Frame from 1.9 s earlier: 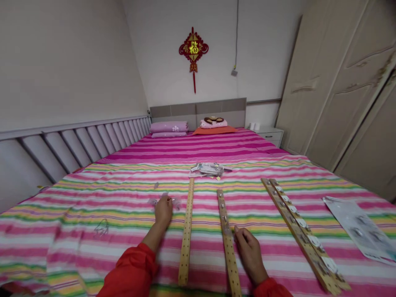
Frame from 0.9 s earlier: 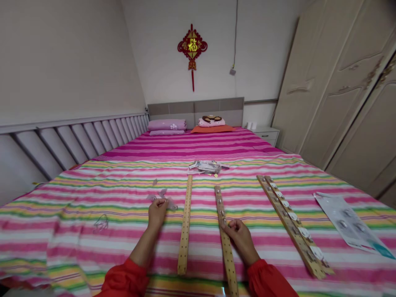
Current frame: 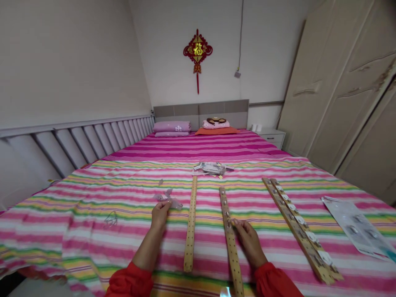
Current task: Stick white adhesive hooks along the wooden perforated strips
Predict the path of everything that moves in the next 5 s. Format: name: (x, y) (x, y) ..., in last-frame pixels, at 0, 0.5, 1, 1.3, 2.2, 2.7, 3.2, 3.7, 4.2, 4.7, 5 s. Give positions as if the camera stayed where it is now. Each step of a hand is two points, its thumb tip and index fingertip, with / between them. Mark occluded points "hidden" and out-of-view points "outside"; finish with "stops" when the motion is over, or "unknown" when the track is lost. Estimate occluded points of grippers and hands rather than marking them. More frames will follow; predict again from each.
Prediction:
clear adhesive hook: (175, 204) (180, 211) (179, 219) (174, 214) (202, 240) (227, 262) (233, 254) (232, 246) (231, 246) (232, 249) (232, 249)
left hand: (171, 200)/(170, 205) (175, 207)/(173, 211) (168, 214)/(170, 215) (164, 218)/(165, 220) (200, 240)/(199, 238) (224, 255)/(221, 255) (231, 246)/(228, 248) (228, 241)/(227, 244) (228, 240)/(226, 241) (228, 240)/(224, 241) (225, 237)/(222, 240)

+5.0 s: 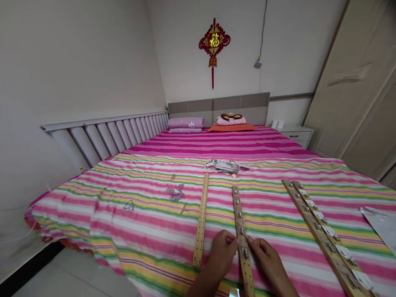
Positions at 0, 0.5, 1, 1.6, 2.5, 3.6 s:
clear adhesive hook: (184, 209) (183, 210) (189, 219) (239, 259) (250, 286) (246, 279)
left hand: (237, 237)/(233, 239) (183, 213)/(181, 213) (189, 222)/(184, 227) (236, 269)/(231, 267) (250, 281)/(242, 285) (246, 268)/(238, 269)
right hand: (248, 237)/(256, 251) (253, 238)/(257, 251) (256, 238)/(258, 250) (259, 273)/(254, 263) (255, 277)/(262, 293) (248, 264)/(255, 274)

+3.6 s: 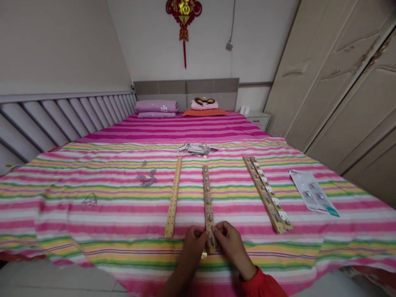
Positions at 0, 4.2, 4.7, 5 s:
clear adhesive hook: (210, 238) (229, 189) stops
left hand: (210, 229)/(204, 232) (146, 189)/(146, 190) (147, 186)/(148, 188) (150, 192)/(150, 193)
right hand: (212, 226)/(217, 232) (198, 208)/(199, 213) unknown

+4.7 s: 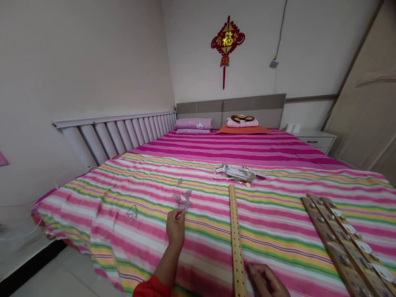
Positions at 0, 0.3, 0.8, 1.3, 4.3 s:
clear adhesive hook: (183, 209) (186, 213) (207, 238) (232, 247) (231, 189)
left hand: (184, 210)/(184, 211) (187, 219)/(186, 219) (204, 240)/(201, 239) (230, 247)/(226, 251) (227, 196)/(224, 196)

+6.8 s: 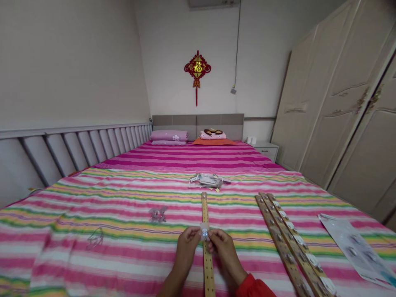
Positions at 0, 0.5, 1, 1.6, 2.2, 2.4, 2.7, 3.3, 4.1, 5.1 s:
clear adhesive hook: (205, 232) (206, 209) stops
clear adhesive hook: hidden hidden hidden hidden hidden hidden (159, 218) (161, 226) (185, 244) (208, 249)
left hand: (202, 231)/(201, 231) (203, 208)/(202, 208) (203, 204)/(202, 205) unknown
right hand: (208, 230)/(209, 237) (208, 208)/(210, 212) (208, 204)/(210, 206) (208, 204)/(209, 207) (213, 222)/(214, 227) (217, 233)/(217, 236) (216, 238)/(215, 240) (216, 238)/(215, 242) unknown

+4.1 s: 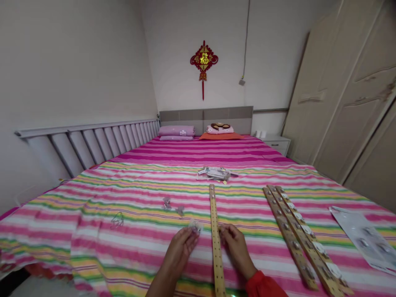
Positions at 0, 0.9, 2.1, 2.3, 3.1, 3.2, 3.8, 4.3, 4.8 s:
clear adhesive hook: (195, 227) (216, 230) (214, 208) stops
left hand: (192, 228)/(190, 228) (216, 240)/(216, 231) (212, 206)/(210, 208) (211, 204)/(210, 205) (210, 205)/(210, 206) (210, 205)/(210, 206) (201, 212)/(201, 213) (181, 216)/(179, 218) (181, 219)/(182, 219)

